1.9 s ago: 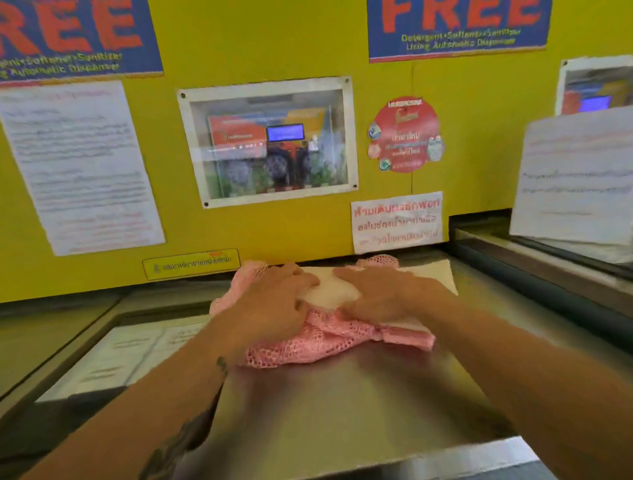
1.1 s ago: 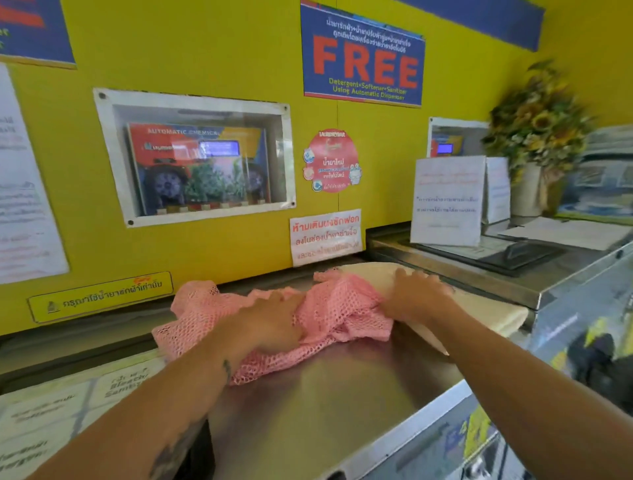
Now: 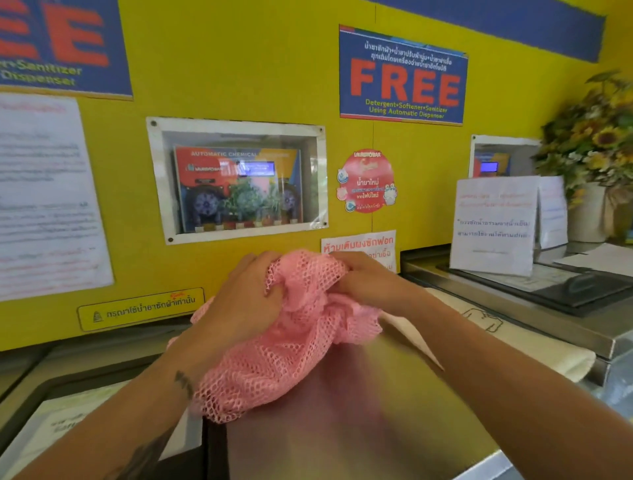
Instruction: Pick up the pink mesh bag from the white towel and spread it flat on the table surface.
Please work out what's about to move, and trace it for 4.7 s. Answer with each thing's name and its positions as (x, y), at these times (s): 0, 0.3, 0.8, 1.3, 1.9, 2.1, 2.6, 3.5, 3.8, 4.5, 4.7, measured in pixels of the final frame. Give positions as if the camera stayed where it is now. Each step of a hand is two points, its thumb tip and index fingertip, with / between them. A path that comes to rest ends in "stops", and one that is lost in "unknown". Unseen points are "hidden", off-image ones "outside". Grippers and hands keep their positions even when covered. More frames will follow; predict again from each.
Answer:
pink mesh bag: (262, 361) (284, 368) (284, 368) (262, 366) (182, 400) (192, 409) (205, 384) (235, 376) (230, 390) (197, 412) (213, 415)
pink mesh bag: (326, 297) (385, 275) (418, 305) stops
left hand: (282, 278)/(282, 249) (342, 299)/(338, 262) (336, 326)/(347, 310) (253, 370)/(242, 338) (135, 329)/(145, 336) (169, 356)/(172, 335) (130, 355)/(124, 386) (114, 335)/(130, 311) (197, 385)/(196, 321) (156, 349)/(170, 327) (223, 397)/(213, 357)
right hand: (327, 289)/(317, 282) (421, 252)/(412, 241) (425, 331)/(414, 302) (290, 367)/(277, 334) (233, 359)/(216, 357) (244, 351)/(220, 355) (292, 302)/(288, 293) (295, 318)/(278, 303) (254, 352)/(253, 359) (256, 355)/(268, 362) (289, 351)/(298, 360)

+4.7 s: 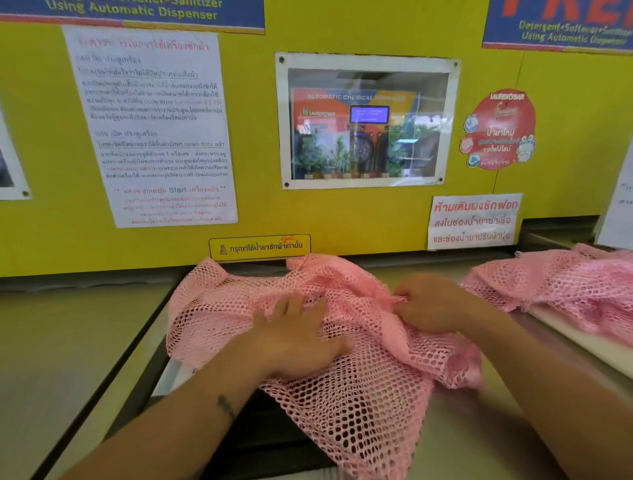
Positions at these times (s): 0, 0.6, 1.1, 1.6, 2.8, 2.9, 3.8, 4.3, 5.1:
pink mesh bag: (341, 351) (313, 327) (306, 344) (294, 322) (296, 387) (290, 418) (321, 399) (286, 391) (348, 412)
left hand: (347, 338)/(329, 300) (337, 341)/(329, 302) (288, 344)/(305, 326) (312, 381)/(315, 358) (276, 407)/(266, 420) (264, 414)/(283, 436) (322, 412)/(341, 340) (440, 438)/(431, 429) outside
right hand: (402, 307)/(414, 317) (370, 313)/(376, 283) (370, 295)/(366, 274) (393, 361)/(377, 340) (419, 341)/(411, 336) (428, 325)/(422, 312) (511, 325)/(473, 308) (508, 359)/(525, 385) (580, 331)/(565, 338)

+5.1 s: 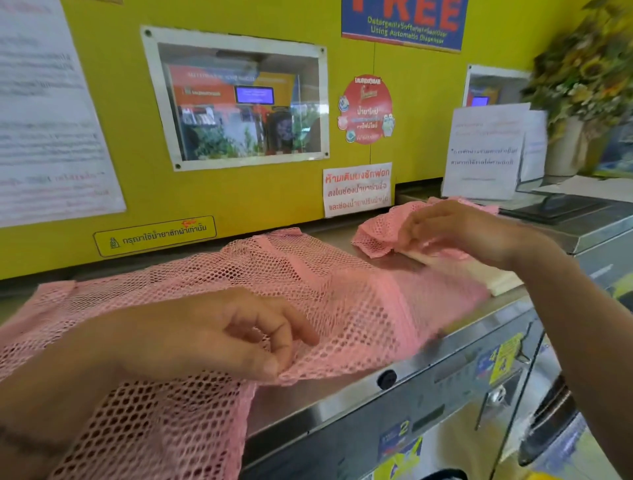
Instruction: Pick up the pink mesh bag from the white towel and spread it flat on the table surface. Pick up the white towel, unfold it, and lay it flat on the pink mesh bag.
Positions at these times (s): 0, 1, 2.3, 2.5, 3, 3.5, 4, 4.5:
pink mesh bag: (237, 327) (233, 353) (210, 358) (205, 362) (214, 363) (260, 371) stops
pink mesh bag: (405, 226) (405, 226) (405, 226) (405, 226) (405, 226) (405, 226) (471, 198) (447, 166)
left hand: (285, 372)/(278, 382) (173, 281)/(175, 259) (137, 308)/(129, 287) (139, 307)/(131, 285) (134, 299)/(133, 281) (267, 233)/(273, 218) (413, 228)/(395, 200) (353, 136)/(352, 127)
right hand: (409, 244)/(404, 254) (258, 288)/(264, 260) (280, 260)/(291, 246) (279, 262)/(285, 240) (280, 272)/(295, 252) (401, 214)/(388, 190) (438, 193)/(432, 195) (433, 161)/(435, 167)

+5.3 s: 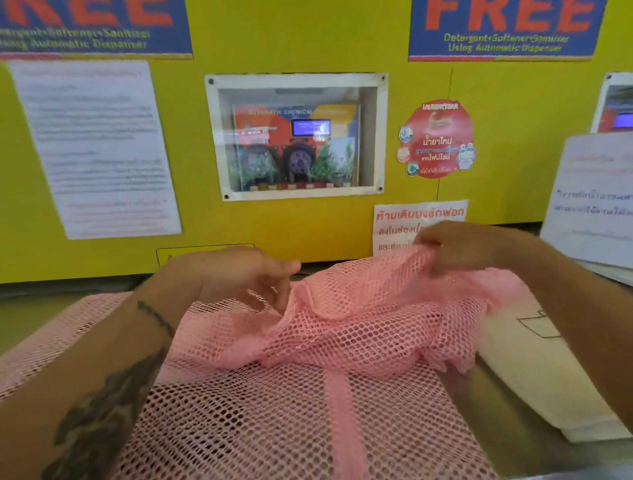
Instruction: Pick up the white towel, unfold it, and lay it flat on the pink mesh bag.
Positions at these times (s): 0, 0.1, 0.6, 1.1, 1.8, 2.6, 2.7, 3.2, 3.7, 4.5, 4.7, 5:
pink mesh bag: (361, 317) (359, 322) (326, 329) (273, 326) (298, 320) (143, 416) (147, 407) (177, 404) (225, 390) (258, 376) (270, 398) (259, 401)
left hand: (307, 274)/(291, 303) (302, 270)/(303, 283) (281, 273)/(289, 262) (188, 206)/(187, 200) (195, 318)/(201, 327) outside outside (59, 374)/(68, 347) (217, 322)/(222, 324) (319, 345)/(334, 340) (344, 341)/(356, 330) (324, 347)/(323, 321)
right hand: (429, 274)/(412, 258) (418, 279)/(401, 246) (330, 285)/(324, 287) (237, 267)/(239, 264) (268, 216)/(277, 218) (130, 273)/(135, 270) (118, 259)/(121, 256) (136, 303)/(149, 296) (291, 279)/(284, 261) (371, 254)/(370, 249) (385, 253)/(387, 262) (386, 254)/(383, 252)

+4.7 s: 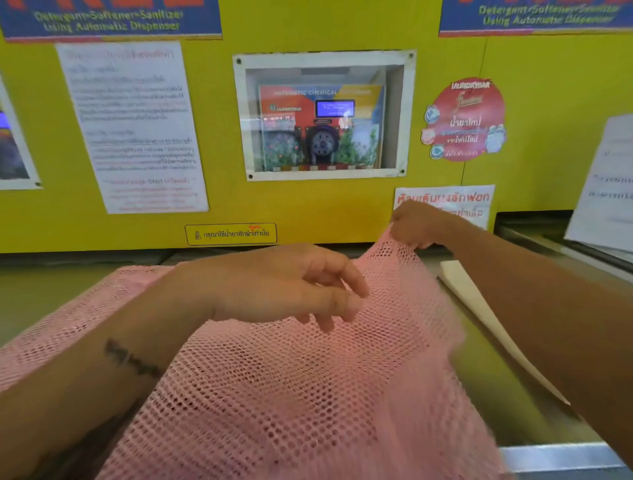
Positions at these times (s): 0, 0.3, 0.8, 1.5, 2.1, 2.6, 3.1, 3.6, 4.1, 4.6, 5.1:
pink mesh bag: (287, 371) (276, 374) (276, 364) (284, 359) (272, 356) (264, 373) (240, 380) (288, 371) stops
left hand: (361, 306)/(372, 299) (341, 316)/(341, 294) (229, 282)/(235, 272) (111, 290)/(114, 290) (75, 285)/(82, 277) (59, 296)/(64, 292) outside (83, 289)/(102, 282) (262, 304)/(272, 285) (261, 304)/(271, 282) (307, 301)/(320, 277)
right hand: (405, 235)/(407, 244) (406, 236)/(403, 234) (325, 257)/(319, 251) (175, 273)/(165, 264) (128, 264)/(133, 261) (79, 308)/(96, 299) (48, 331)/(75, 301) (145, 280)/(145, 262) (300, 304)/(307, 284) (358, 298)/(364, 275) (417, 354)/(418, 318)

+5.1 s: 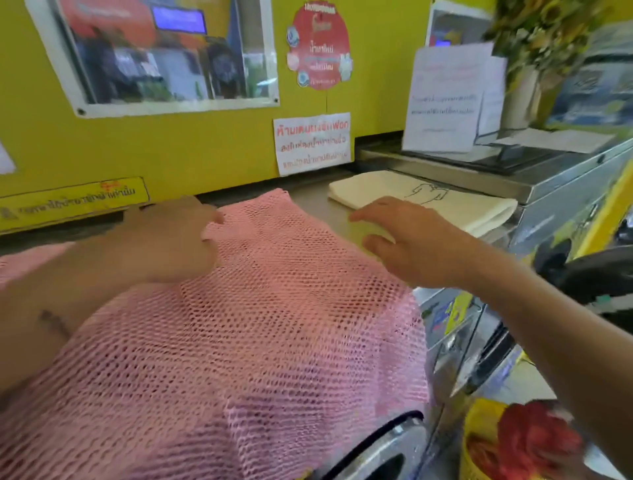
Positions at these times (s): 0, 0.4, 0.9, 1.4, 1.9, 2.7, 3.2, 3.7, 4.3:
folded cream towel: (425, 198) (425, 198) (425, 198) (399, 186) (331, 168) (331, 168) (331, 168) (331, 168) hidden
pink mesh bag: hidden hidden hidden hidden hidden (266, 334) (170, 380) (86, 407) (161, 389)
pink mesh bag: (218, 346) (218, 346) (218, 346) (218, 346) (121, 326) (123, 400) (84, 405) (72, 405) (89, 414)
left hand: (233, 239)/(233, 216) (300, 273)/(293, 243) (356, 213)/(365, 202) (393, 215)/(390, 206) (352, 238)/(316, 225) (305, 222)/(299, 261) (198, 278)/(175, 322) (252, 256)/(198, 237) (89, 327)/(162, 331)
right hand: (358, 244)/(343, 221) (372, 270)/(356, 247) (436, 200)/(424, 176) (428, 204)/(433, 213) (383, 205)/(362, 181) (245, 161)/(234, 175) (175, 176)/(179, 187) (116, 194)/(130, 189) (151, 187)/(164, 185)

